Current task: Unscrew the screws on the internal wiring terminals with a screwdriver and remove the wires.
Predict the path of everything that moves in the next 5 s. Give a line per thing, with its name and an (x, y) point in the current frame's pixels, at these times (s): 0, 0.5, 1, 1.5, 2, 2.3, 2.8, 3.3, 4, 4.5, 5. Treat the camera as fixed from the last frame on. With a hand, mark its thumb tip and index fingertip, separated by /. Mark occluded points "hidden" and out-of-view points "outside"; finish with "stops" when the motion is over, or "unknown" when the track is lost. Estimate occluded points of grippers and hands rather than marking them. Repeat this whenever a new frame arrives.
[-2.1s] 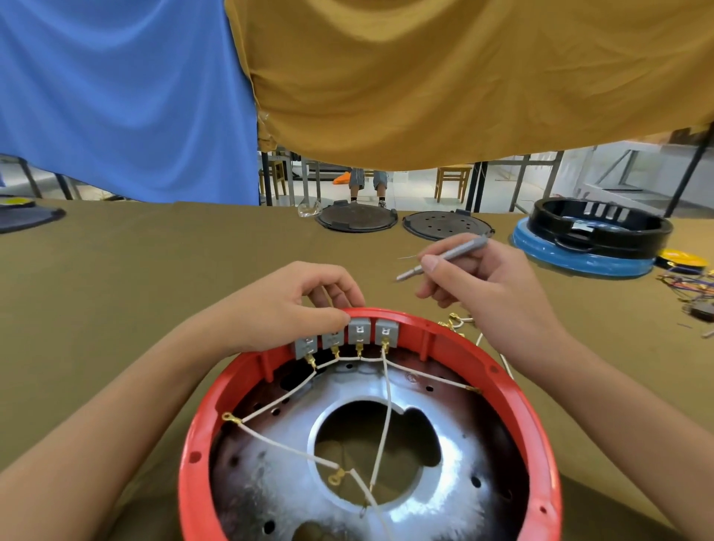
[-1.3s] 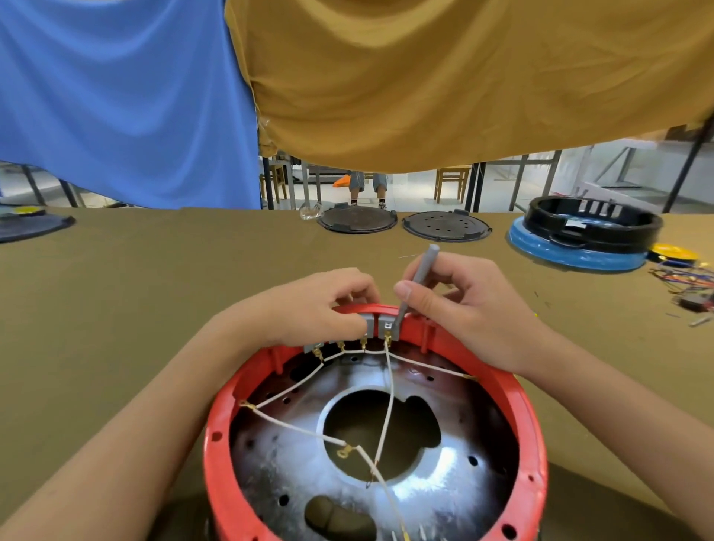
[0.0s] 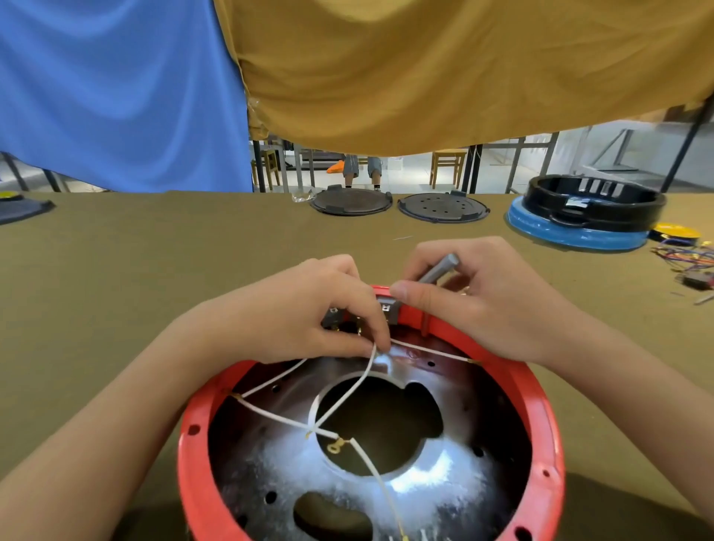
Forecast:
small gray screwdriver: (433, 274) (424, 275) (427, 266) (424, 263) (426, 260) (425, 261) (426, 260) (426, 259) (424, 262) (451, 235) (443, 239)
short white wire with brass terminals: (347, 394) (346, 394) (348, 394) (347, 394) (347, 394) (347, 395) (347, 395) (344, 394) (337, 394) (335, 353) (403, 253)
left hand: (383, 358)/(396, 354) (381, 359)/(397, 353) (382, 357)/(399, 353) (382, 357)/(401, 351) (382, 357)/(398, 352) (382, 359)/(401, 353) (381, 357)/(398, 351) (379, 356)/(398, 350) (376, 355)/(393, 353) (370, 302)/(386, 288) (373, 276)/(389, 210)
right hand: (391, 288)/(401, 301) (387, 283)/(398, 300) (392, 265)/(406, 290) (389, 264)/(405, 287) (392, 258)/(404, 282) (391, 260)/(405, 284) (388, 258)/(404, 285) (394, 256)/(404, 280) (390, 261)/(408, 289) (421, 225)/(405, 254) (395, 273)/(411, 248)

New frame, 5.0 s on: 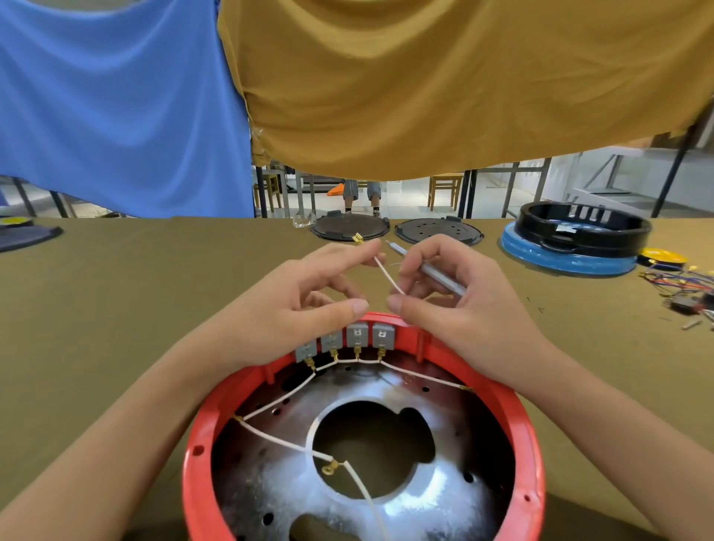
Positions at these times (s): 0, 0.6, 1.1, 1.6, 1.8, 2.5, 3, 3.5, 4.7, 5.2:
small gray screwdriver: (433, 271) (447, 290) (444, 260) (421, 297) (415, 307) (410, 312) (392, 300) stops
red round cooker base housing: (365, 445) (363, 446) (381, 430) (347, 493) (346, 485) (362, 449) stops
short white wire with brass terminals: (395, 284) (432, 313) (482, 338) hidden hidden hidden hidden hidden hidden hidden
left hand: (368, 305)/(383, 243) (334, 334)/(350, 322) (341, 322)/(350, 308) (342, 356)/(357, 332) (338, 348)/(354, 338) (345, 349)/(352, 350) (359, 371)/(362, 367) stops
right hand: (388, 302)/(403, 279) (443, 303)/(441, 302) (426, 260)/(426, 260) (400, 289)/(398, 305) (391, 305)/(394, 319) (383, 324)/(385, 326) (363, 280)/(390, 311) (372, 272)/(398, 305) (372, 279)/(385, 314) (371, 278)/(385, 312)

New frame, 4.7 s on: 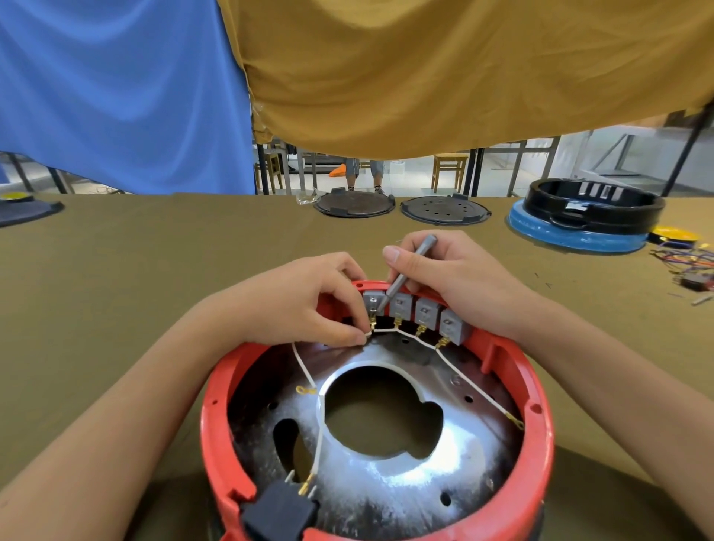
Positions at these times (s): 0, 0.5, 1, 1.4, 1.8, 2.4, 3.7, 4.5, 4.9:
small gray screwdriver: (406, 272) (406, 273) (405, 276) (404, 277) (408, 275) (419, 278) (413, 283) (423, 286) (415, 279)
right hand: (384, 247)/(396, 283) (382, 246)/(395, 281) (383, 246)/(395, 282) (379, 253)/(394, 286) (387, 245)/(401, 280) (394, 251)/(413, 283) (387, 265)/(406, 291) (384, 306)/(394, 305) (380, 275)/(400, 293)

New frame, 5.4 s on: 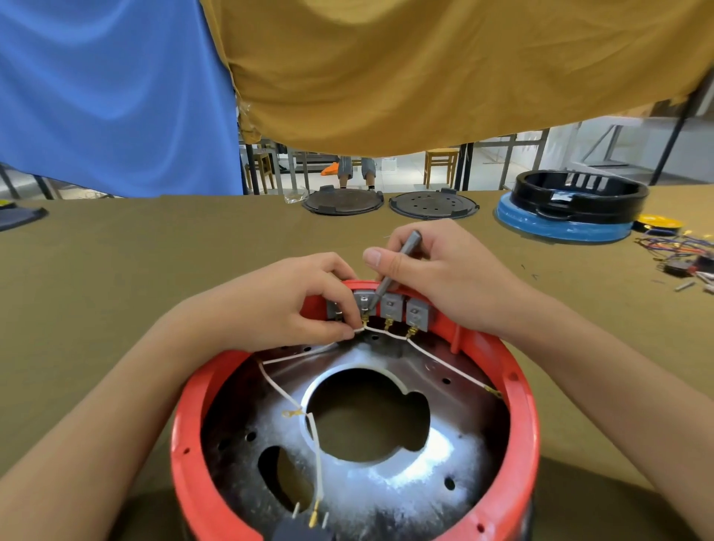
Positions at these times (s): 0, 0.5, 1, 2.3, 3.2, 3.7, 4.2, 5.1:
left hand: (355, 336)/(366, 332) (355, 338)/(366, 334) (355, 338)/(362, 337) (356, 339)/(366, 337) (356, 340)/(364, 337) (355, 341)/(365, 339) (356, 342)/(364, 341) (341, 342)/(360, 331)
right hand: (362, 248)/(387, 282) (363, 262)/(384, 287) (370, 281)/(380, 289) (361, 247)/(380, 277) (358, 248)/(380, 276) (361, 244)/(380, 278) (368, 238)/(385, 271) (368, 260)/(392, 282)

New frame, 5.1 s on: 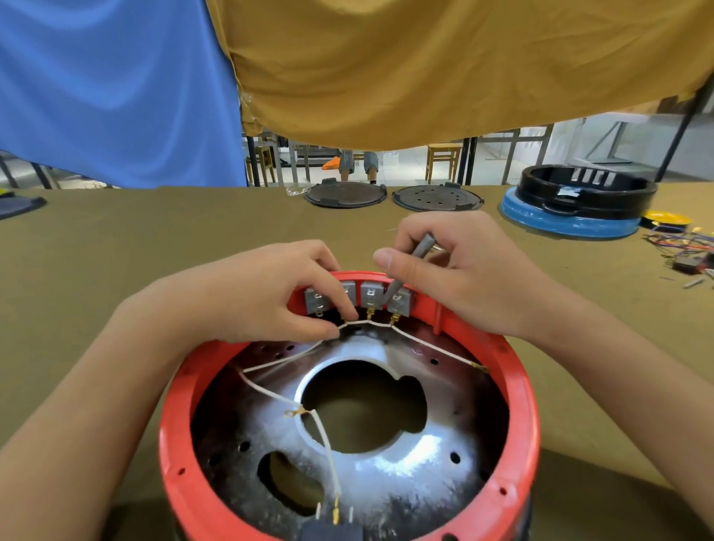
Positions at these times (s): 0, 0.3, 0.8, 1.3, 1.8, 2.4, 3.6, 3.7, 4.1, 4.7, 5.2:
small gray screwdriver: (408, 268) (408, 266) (400, 268) (402, 269) (396, 279) (399, 284) (399, 279) (398, 272) (403, 267) (402, 262) (410, 278)
right hand: (375, 250)/(399, 274) (371, 262)/(392, 279) (370, 245)/(390, 276) (360, 281)/(385, 293) (354, 297)/(381, 306) (359, 298)/(384, 305) (356, 293)/(376, 308) (357, 272)/(377, 295) (371, 252)/(388, 279) (368, 242)/(383, 278) (367, 295)/(377, 304)

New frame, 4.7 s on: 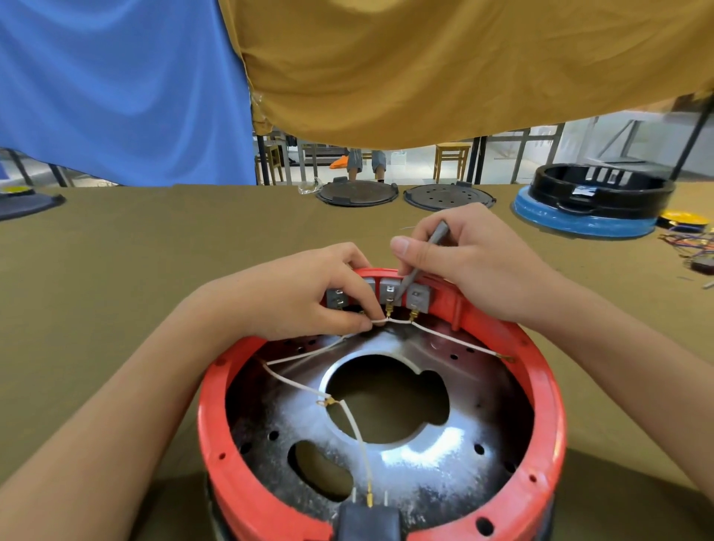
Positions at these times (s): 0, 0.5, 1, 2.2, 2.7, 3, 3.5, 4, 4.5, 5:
small gray screwdriver: (422, 259) (430, 274) (429, 261) (417, 260) (418, 262) (420, 263) (419, 268) (412, 259) (422, 260) (413, 269)
right hand: (389, 238)/(402, 274) (388, 291)/(397, 300) (395, 250)/(404, 283) (413, 208)/(421, 255) (409, 216)/(408, 271) (406, 212)/(411, 266) (371, 257)/(428, 275) (394, 213)/(408, 261) (404, 193)/(414, 258) (382, 228)/(420, 271)

